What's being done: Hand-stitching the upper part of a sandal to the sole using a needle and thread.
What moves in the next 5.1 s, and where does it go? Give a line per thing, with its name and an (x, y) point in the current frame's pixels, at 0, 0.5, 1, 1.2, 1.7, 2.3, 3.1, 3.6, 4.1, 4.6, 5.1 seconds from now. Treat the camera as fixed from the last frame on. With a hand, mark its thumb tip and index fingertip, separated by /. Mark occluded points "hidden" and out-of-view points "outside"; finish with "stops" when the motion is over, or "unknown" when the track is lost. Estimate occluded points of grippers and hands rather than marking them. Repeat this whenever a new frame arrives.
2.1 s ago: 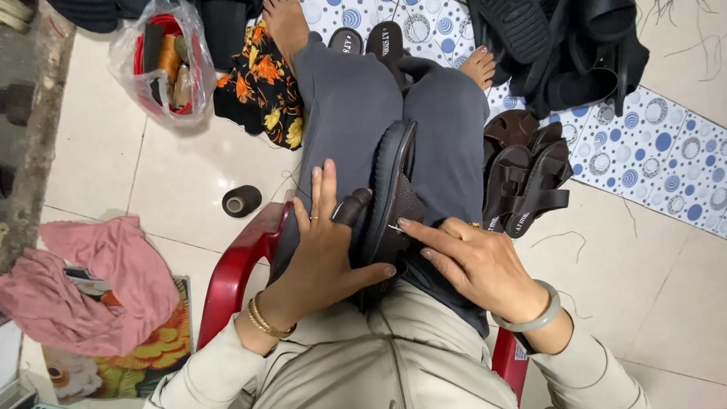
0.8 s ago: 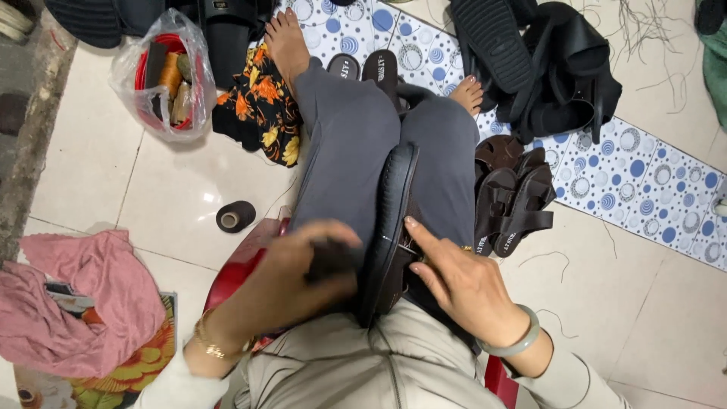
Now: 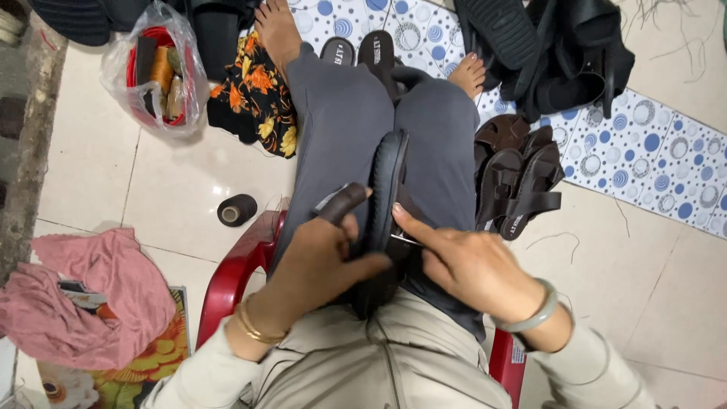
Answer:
stitching awl: (413, 242) (461, 268) (441, 267) (513, 255) (478, 277) (457, 260) (467, 292) (644, 258) (451, 261) (448, 236) (409, 234)
left hand: (382, 267)/(367, 205) (326, 255)/(330, 262) (381, 291)/(357, 218) (381, 290)/(357, 216) (384, 291)/(361, 217) (385, 146)/(350, 177) (348, 69)/(363, 63) (339, 74)/(357, 70) (330, 28)/(357, 38) (242, 120)/(227, 127) (399, 272)/(379, 214)
right hand: (431, 255)/(404, 219) (478, 274)/(462, 282) (410, 277)/(421, 277) (475, 262)/(471, 250) (453, 286)/(462, 286) (445, 258)/(432, 245) (439, 296)/(445, 298) (613, 251)/(610, 251) (428, 252)/(452, 264) (455, 248)/(438, 222) (424, 249)/(406, 221)

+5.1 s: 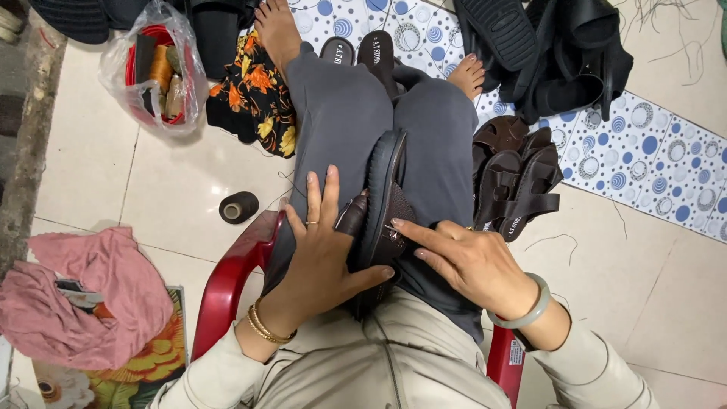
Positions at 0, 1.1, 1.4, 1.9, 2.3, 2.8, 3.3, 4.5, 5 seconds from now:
stitching awl: (407, 235) (413, 241) (403, 233) (455, 242) (441, 280) (399, 239) hidden (403, 227) (411, 229)
left hand: (396, 273)/(376, 215) (370, 266)/(363, 212) (349, 261)/(343, 240) (384, 261)/(373, 200) (361, 263)/(331, 277) (375, 288)/(359, 221) (330, 291)/(327, 294) (381, 282)/(362, 195) (405, 281)/(371, 181)
right hand: (421, 251)/(404, 222) (402, 253)/(406, 211) (399, 241)/(389, 203) (480, 249)/(454, 203) (464, 281)/(444, 284) (394, 239)/(393, 235) (676, 176)/(674, 163) (421, 240)/(400, 213) (423, 234)/(398, 209)

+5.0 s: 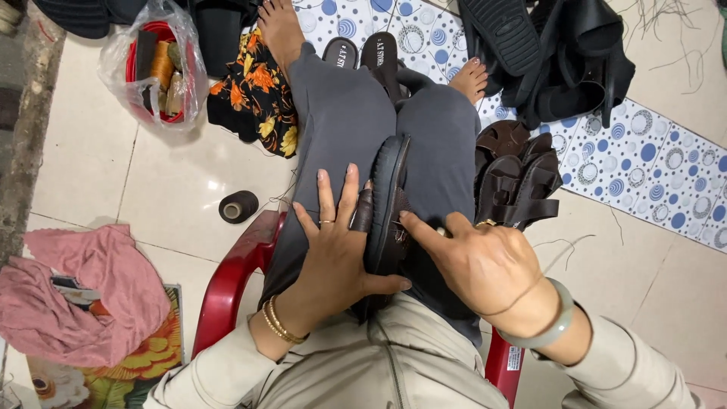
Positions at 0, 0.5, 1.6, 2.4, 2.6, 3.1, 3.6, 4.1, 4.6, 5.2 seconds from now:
stitching awl: (419, 237) (426, 238) (456, 233) (431, 235) (429, 233) (441, 234) (453, 234) (498, 214) (460, 215) (414, 216)
thin dark thread: (520, 298) (509, 301) hidden (522, 292) (520, 280) (583, 203) (450, 194) (309, 184) (160, 174) (145, 192)
left hand: (412, 288)/(380, 187) (368, 249)/(345, 219) (403, 262)/(390, 188) (389, 282)/(369, 201) (390, 279)/(373, 203) (346, 272)/(295, 280) (335, 19)/(356, 36) (128, 103)/(164, 103) (56, 198)/(46, 136) (406, 260)/(363, 234)
right hand: (431, 242)/(407, 217) (419, 249)/(423, 215) (471, 241)/(443, 203) (420, 233)/(414, 227) (409, 242)/(407, 232) (687, 180)/(700, 166) (428, 226)/(436, 233) (470, 210)/(474, 209) (451, 226)/(423, 201) (436, 234)/(413, 205)

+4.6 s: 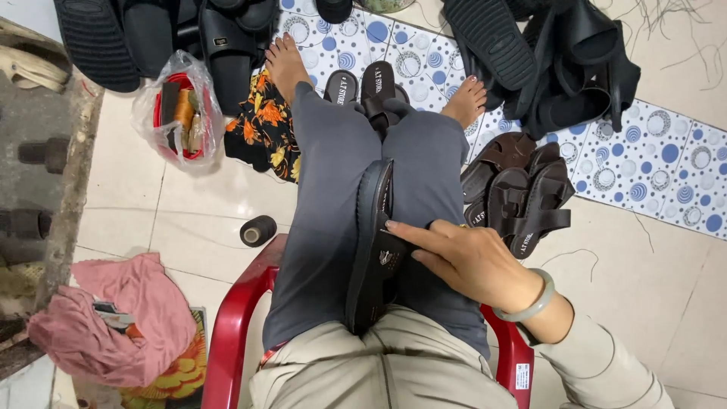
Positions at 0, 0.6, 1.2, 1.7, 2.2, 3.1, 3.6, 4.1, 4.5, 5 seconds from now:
stitching awl: (435, 238) (392, 241) (380, 236) (388, 243) (407, 244) (413, 255) (426, 246) (427, 248) (427, 249) (408, 242)
thin dark thread: (170, 212) (154, 231) (154, 231) (142, 224) (160, 218) (156, 226) (156, 223) (169, 203) (186, 192) (177, 216)
left hand: (83, 240)/(76, 188) (387, 282)/(347, 258) (393, 278)/(356, 206) (347, 312)/(352, 294) (380, 274)/(362, 207) (371, 299)/(356, 241) (368, 298)/(356, 242) (347, 204)/(350, 220) (273, 41)/(298, 47) (281, 197)/(271, 162)
right hand: (422, 249)/(395, 227) (414, 256)/(389, 230) (395, 250)/(383, 227) (393, 253)/(380, 214) (426, 260)/(395, 221) (388, 259)/(396, 257) (419, 236)/(424, 236) (486, 229)/(478, 212) (403, 238)/(424, 250) (415, 253)/(395, 223)

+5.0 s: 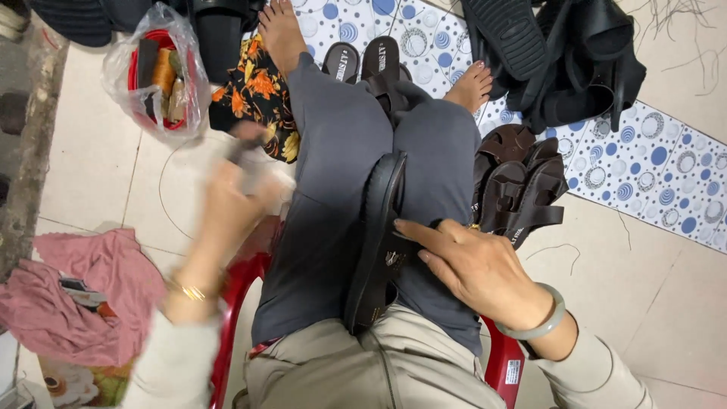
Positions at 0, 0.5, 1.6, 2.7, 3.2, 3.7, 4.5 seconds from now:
stitching awl: (419, 239) (399, 231) (413, 234) (461, 259) (423, 246) (442, 228) (475, 197)
thin dark thread: (161, 199) (146, 203) (137, 193) (161, 180) (161, 164) hidden hidden
left hand: (281, 182)/(271, 142) (396, 269)/(358, 179) (361, 292)/(365, 278) (331, 229)/(303, 175) (384, 262)/(361, 193) (327, 287)/(304, 281) (272, 16)/(278, 59)
right hand: (426, 251)/(407, 219) (417, 249)/(397, 221) (409, 242)/(400, 199) (441, 251)/(432, 244) (407, 242)/(403, 239) unknown

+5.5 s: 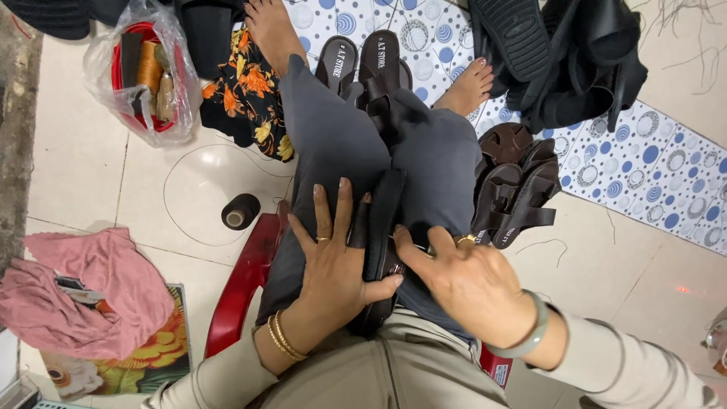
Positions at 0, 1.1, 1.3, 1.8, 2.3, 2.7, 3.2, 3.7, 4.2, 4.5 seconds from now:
stitching awl: (418, 247) (425, 243) (394, 238) (405, 248) (484, 262) (499, 270) (422, 251) (720, 205) (447, 256) (476, 234)
thin dark thread: (165, 193) (165, 193) (165, 193) (172, 195) (180, 195) (187, 187) (184, 187) (183, 185) (200, 182) hidden
left hand: (400, 282)/(368, 198) (400, 278)/(366, 198) (402, 280)/(369, 200) (370, 308)/(372, 298) (395, 282)/(379, 211) (333, 246)/(310, 265) (392, 286)/(375, 215) (343, 311)/(338, 309) (283, 10)/(326, 14) (259, 28)/(294, 63)
right hand: (444, 246)/(404, 233) (428, 242)/(393, 220) (408, 245)/(396, 217) (413, 255)/(404, 234) (493, 268)/(457, 227) (472, 274)/(478, 277) (417, 257)/(413, 253) (681, 184)/(700, 172) (423, 250)/(448, 262) (458, 237)/(460, 230)

